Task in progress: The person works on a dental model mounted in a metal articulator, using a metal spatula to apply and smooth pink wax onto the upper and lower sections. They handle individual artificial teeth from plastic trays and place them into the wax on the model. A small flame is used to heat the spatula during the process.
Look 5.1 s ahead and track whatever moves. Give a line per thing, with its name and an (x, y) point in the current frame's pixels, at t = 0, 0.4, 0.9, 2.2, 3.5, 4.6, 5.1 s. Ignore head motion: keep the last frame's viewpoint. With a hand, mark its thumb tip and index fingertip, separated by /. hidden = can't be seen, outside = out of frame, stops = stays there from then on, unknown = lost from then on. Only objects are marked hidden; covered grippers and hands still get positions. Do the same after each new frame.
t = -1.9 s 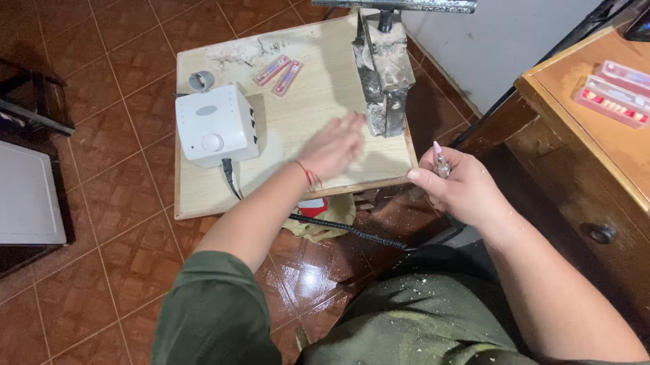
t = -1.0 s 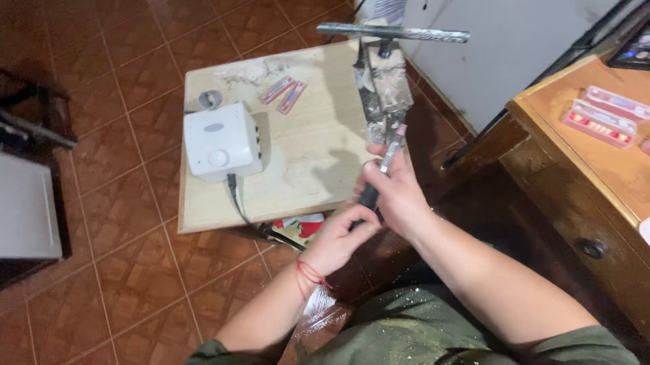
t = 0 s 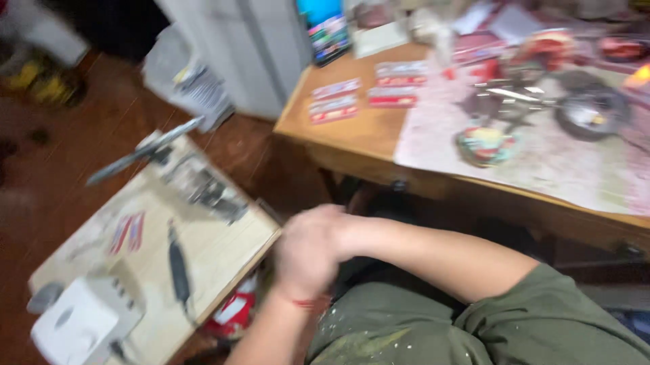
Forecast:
metal articulator with dental model: (505, 101) (505, 101) (505, 101) (506, 115) (473, 164) (500, 171) (487, 175)
left hand: (302, 231)/(294, 232) (386, 169)/(380, 170) outside/(648, 193) (588, 58)/(591, 39) (555, 95)/(555, 103) (612, 118)/(592, 119) (588, 128)/(570, 130)
right hand: (311, 252)/(298, 244) (531, 233)/(522, 219) outside outside outside outside outside

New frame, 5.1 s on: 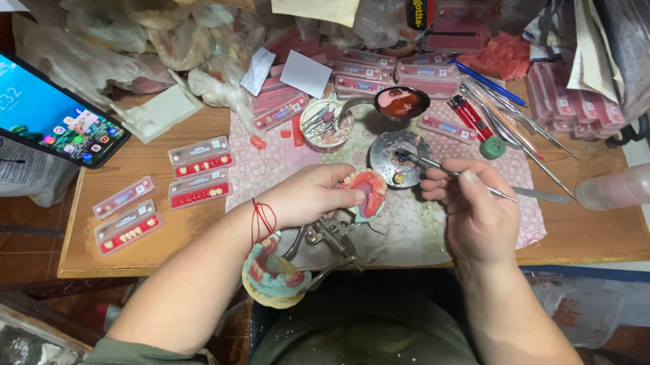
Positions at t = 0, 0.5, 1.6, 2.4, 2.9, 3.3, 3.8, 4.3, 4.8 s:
metal wax spatula: (459, 176) (462, 174) (461, 120) (436, 210) (438, 219) (479, 147) (462, 127) (436, 207) (433, 218)
left hand: (360, 196)/(350, 199) (357, 193)/(349, 197) (358, 194)/(341, 196) (356, 187)/(337, 192) (355, 188)/(336, 193) (355, 189)/(342, 194) stops
right hand: (467, 175)/(448, 163) (481, 174)/(455, 166) (481, 113)/(464, 114) (458, 217)/(442, 212) (452, 231)/(435, 222) (493, 153)/(476, 147) (477, 124)/(461, 119) (460, 217)/(439, 207) (446, 230)/(424, 219)

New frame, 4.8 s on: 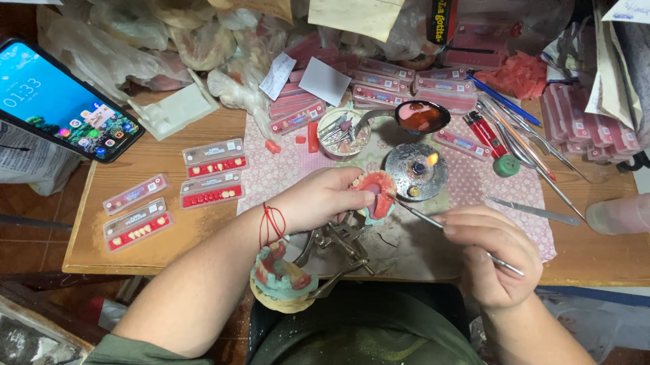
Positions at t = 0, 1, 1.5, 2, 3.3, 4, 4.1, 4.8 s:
metal articulator with dental model: (333, 240) (333, 240) (333, 242) (337, 242) (335, 234) (349, 229) (351, 229) (345, 218)
metal wax spatula: (460, 235) (521, 176) (518, 155) hidden (478, 192) stops
left hand: (374, 197)/(362, 203) (376, 198)/(365, 203) (377, 198)/(366, 203) (374, 200)/(365, 206) (373, 194)/(366, 198) (345, 179)/(342, 166) (339, 182)/(335, 161) (314, 182)/(304, 164)
right hand: (473, 248)/(448, 235) (530, 181)/(508, 167) (525, 152)/(510, 146) (512, 189)/(506, 169) (448, 224)/(444, 216) (474, 218)/(472, 215) (477, 218)/(473, 215) (473, 208)/(468, 201)

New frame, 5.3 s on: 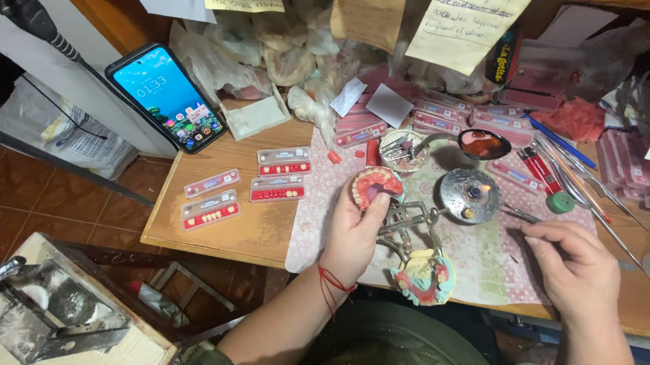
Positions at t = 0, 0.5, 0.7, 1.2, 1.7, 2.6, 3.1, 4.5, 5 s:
metal articulator with dental model: (404, 225) (404, 223) (405, 223) (393, 228) (393, 229) (393, 232) (393, 233) (390, 232) (388, 232)
small artificial tooth: (525, 232) (540, 232) (525, 231) (397, 184) (384, 185) (392, 189) (388, 189) stops
left hand: (384, 196)/(376, 176) (378, 197)/(367, 178) (378, 198)/(365, 177) (377, 201)/(361, 179) (376, 200)/(361, 176) (379, 200)/(369, 180) stops
right hand: (533, 235)/(527, 233) (543, 235)/(546, 230) (529, 239)/(536, 227) (404, 188)/(400, 177) (389, 189)/(385, 176) (392, 193)/(394, 182) (390, 191)/(389, 185) stops

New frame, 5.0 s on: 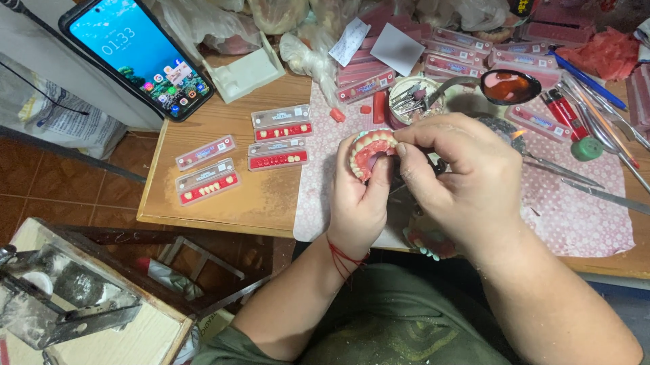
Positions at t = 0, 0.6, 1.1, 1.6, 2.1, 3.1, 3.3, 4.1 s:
small artificial tooth: (397, 144) (396, 146) (394, 147) (398, 148) (397, 148) (413, 140) (427, 153) (423, 179)
left hand: (383, 156)/(375, 137) (382, 160)/(367, 135) (382, 159)/(366, 137) (384, 163)/(371, 139) (383, 163)/(371, 138) (388, 160)/(367, 134) (401, 166)/(364, 133) (422, 182)/(369, 135)
right hand: (403, 142)/(399, 139) (404, 144)/(397, 140) (404, 145)/(392, 141) (413, 147)/(398, 142) (409, 146)/(397, 143) (421, 144)/(414, 134) (434, 154)/(431, 151) (427, 186)/(417, 176)

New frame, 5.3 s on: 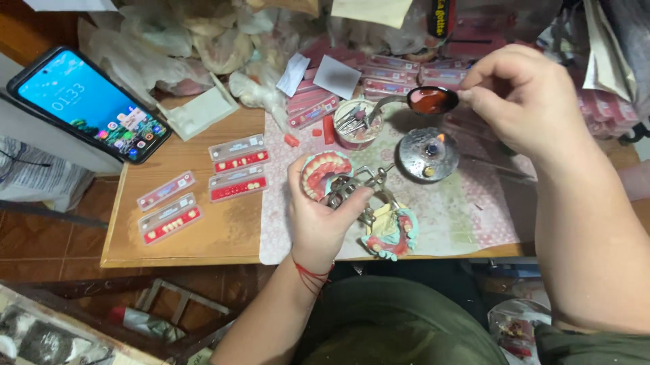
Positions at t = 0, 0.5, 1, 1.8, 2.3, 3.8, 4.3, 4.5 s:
metal articulator with dental model: (361, 200) (362, 198) (361, 198) (369, 196) (387, 214) (388, 228) stops
left hand: (366, 192)/(314, 159) (362, 191)/(310, 158) (359, 188)/(306, 158) (347, 176)/(326, 145) (379, 192)/(375, 157) (406, 270)/(391, 195) (409, 261)/(388, 190) (409, 260)/(390, 192)
right hand: (465, 92)/(468, 87) (457, 88)/(458, 89) (469, 78)/(461, 77) (409, 265)/(410, 207) (407, 283)/(417, 176) (387, 287)/(402, 195) (402, 255)/(407, 226) (406, 256)/(408, 226)

